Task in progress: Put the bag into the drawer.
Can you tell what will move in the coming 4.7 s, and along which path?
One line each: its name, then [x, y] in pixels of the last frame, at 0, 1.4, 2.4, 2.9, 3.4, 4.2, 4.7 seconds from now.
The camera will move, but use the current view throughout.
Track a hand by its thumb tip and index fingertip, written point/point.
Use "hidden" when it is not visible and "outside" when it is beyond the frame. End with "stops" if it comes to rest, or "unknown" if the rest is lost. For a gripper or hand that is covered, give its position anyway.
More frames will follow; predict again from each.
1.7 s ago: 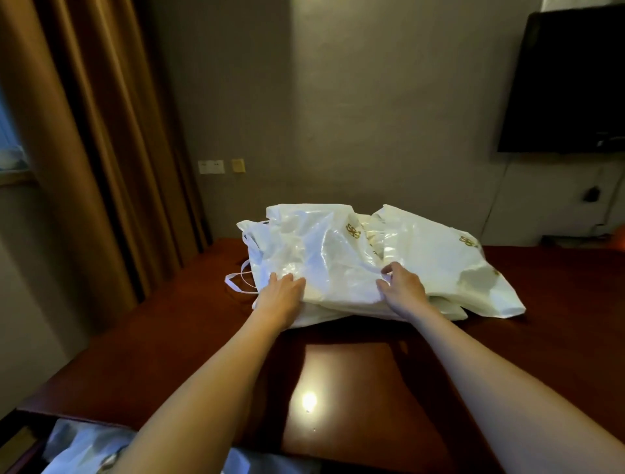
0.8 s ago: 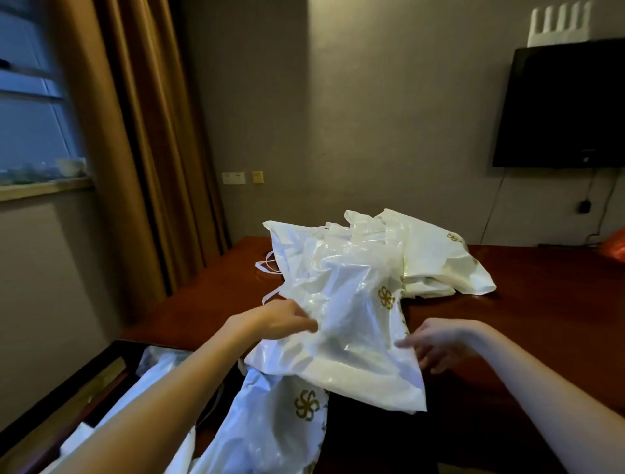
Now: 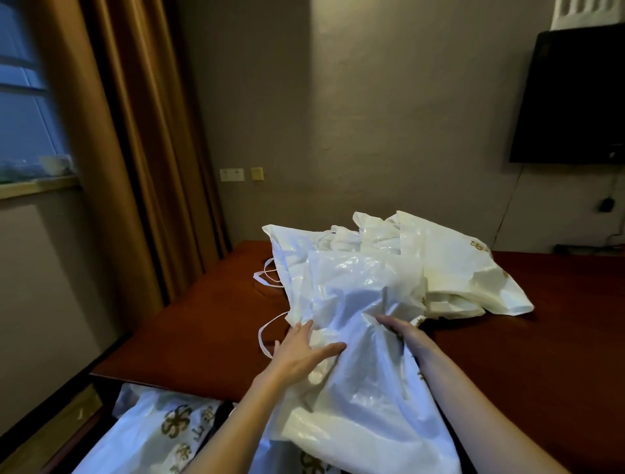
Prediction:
white plastic bag with gold logo: [359, 366] outside outside outside outside outside outside
left hand: [344, 342]/[313, 317] outside outside outside outside/[342, 462] outside/[314, 417] [314, 454]/[309, 451]
right hand: [372, 319]/[370, 322] [355, 448]/[379, 363] [306, 452]/[316, 431] outside/[367, 457] outside/[352, 470] outside outside

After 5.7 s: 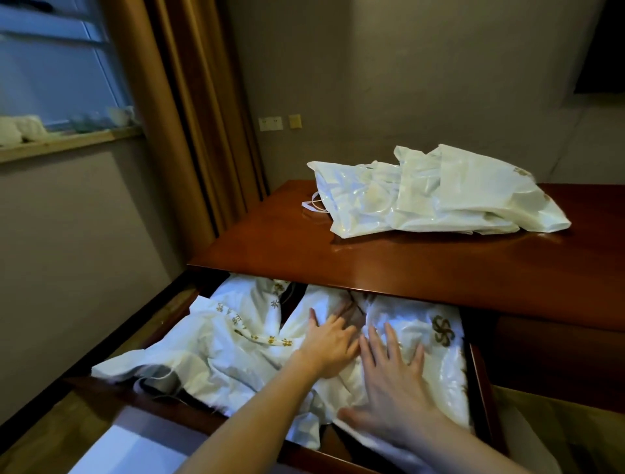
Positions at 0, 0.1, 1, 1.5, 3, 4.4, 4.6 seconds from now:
white plastic bag with gold logo: [400, 371] [401, 364] [355, 328] [355, 328] [355, 328] hidden hidden
white plastic bag with gold lettering: [205, 357] [205, 357] [231, 328] [229, 317] [256, 300] hidden hidden
dark wooden drawer with ring pull: [293, 386] [293, 380] [305, 371] [305, 371] [327, 338] [365, 318] [365, 318]
left hand: [363, 335]/[348, 335] [363, 331]/[353, 318] [214, 328]/[205, 311] [185, 339]/[195, 324] [236, 296]/[233, 297] [600, 330]/[602, 318] outside
right hand: [335, 405]/[363, 330] [336, 395]/[363, 323] [231, 355]/[228, 323] [192, 353]/[178, 335] [263, 354]/[278, 306] outside outside

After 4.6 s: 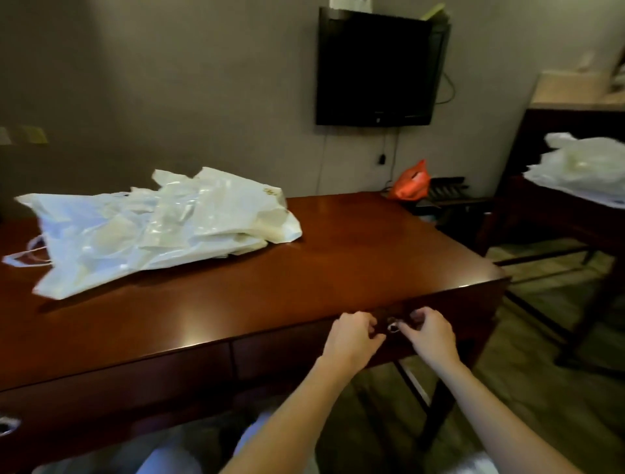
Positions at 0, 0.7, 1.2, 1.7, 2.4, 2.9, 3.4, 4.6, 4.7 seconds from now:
white plastic bag with gold logo: [242, 203] [242, 203] [242, 203] [242, 203] [242, 203] [242, 203] [247, 211] [298, 271] [298, 273]
dark wooden drawer with ring pull: [386, 330] [397, 335] [431, 408] [388, 349] stops
left hand: [381, 333]/[375, 317] [391, 332]/[387, 332] [415, 380]/[414, 383] outside [334, 395]/[332, 371] [233, 263]/[230, 244] [238, 252]/[235, 230] [306, 270]/[289, 245] [304, 278]/[288, 249]
right hand: [398, 323]/[407, 317] [403, 331]/[403, 341] [483, 441]/[501, 455] [388, 380]/[379, 371] [356, 374]/[352, 365] [274, 255]/[276, 245] [291, 251]/[283, 241] [333, 238]/[355, 255] [326, 234]/[331, 254]

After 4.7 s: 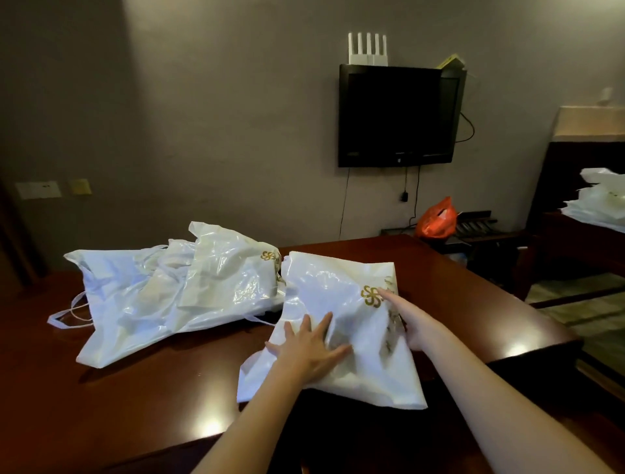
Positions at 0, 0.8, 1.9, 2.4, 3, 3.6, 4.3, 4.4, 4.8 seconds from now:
white plastic bag with gold logo: [337, 330] [345, 355] outside outside outside outside [379, 473] [376, 464] [378, 463]
left hand: [350, 343]/[330, 308] [363, 381]/[341, 336] outside outside [388, 437]/[374, 453] outside/[369, 421] outside/[358, 419] outside/[352, 412] outside/[354, 417]
right hand: [370, 293]/[374, 311] [351, 324]/[355, 320] [531, 401]/[495, 407] [405, 447]/[415, 427] [391, 453]/[399, 402] [395, 444]/[401, 394] [377, 462]/[389, 405] [371, 473]/[388, 408] outside/[391, 406]

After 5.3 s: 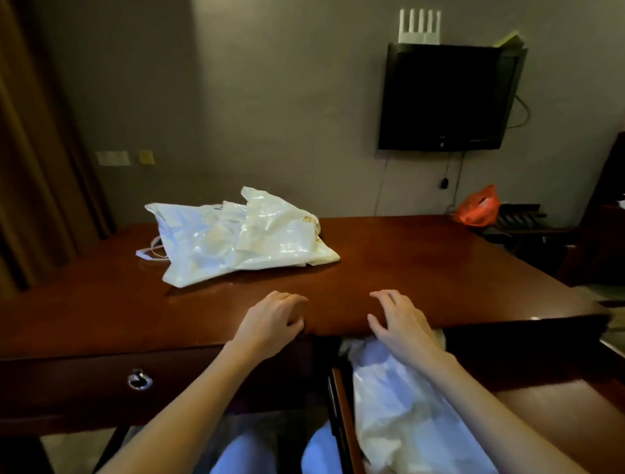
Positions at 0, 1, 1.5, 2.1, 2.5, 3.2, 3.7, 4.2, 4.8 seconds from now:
white plastic bag with gold logo: [278, 232] [292, 239] [333, 276] [346, 292] [339, 286] [399, 298] [485, 355] [554, 433] [542, 432]
left hand: [304, 314]/[310, 293] [275, 283]/[270, 276] [314, 282]/[297, 277] [344, 284]/[313, 262] [343, 285]/[330, 254] [413, 253]/[407, 265] [496, 330]/[491, 315] [578, 432]/[562, 415] [527, 422]/[536, 425]
right hand: [366, 311]/[369, 290] [339, 266]/[321, 250] [382, 328]/[388, 323] [349, 256]/[356, 266] [352, 253]/[344, 261] [418, 260]/[402, 262] [508, 290]/[558, 278] [531, 347]/[541, 356] [489, 362]/[484, 358]

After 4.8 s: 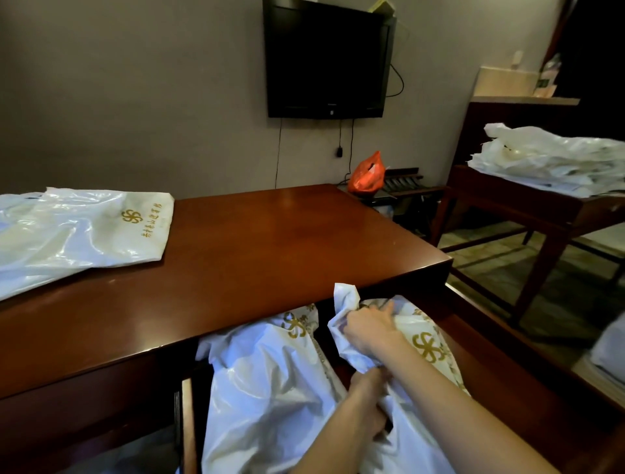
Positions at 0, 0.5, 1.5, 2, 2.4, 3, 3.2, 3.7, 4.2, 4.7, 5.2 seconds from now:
white plastic bag with gold logo: [405, 376] [404, 377] [383, 355] [386, 352] [381, 329] stops
white plastic bag with gold logo: [98, 230] [98, 230] [98, 230] [98, 230] [98, 230] [98, 230] [102, 235] [141, 271] [192, 293] [177, 302] [184, 302]
left hand: [388, 375]/[394, 377] [398, 368]/[394, 373] [391, 375]/[376, 319] [385, 381]/[371, 321] [265, 308]/[277, 284] [97, 287]/[91, 263] [103, 282]/[99, 271] [109, 277]/[88, 270] [136, 265]/[99, 258] [158, 285]/[143, 263] [134, 268]/[121, 258]
right hand: [356, 327]/[355, 323] [334, 325]/[338, 325] [369, 351]/[386, 300] [373, 364]/[390, 304] [360, 312]/[369, 284] [149, 273]/[149, 248] [156, 260]/[148, 251] [182, 298]/[186, 301] [217, 250]/[253, 255] [149, 237]/[168, 243] [161, 260]/[161, 264]

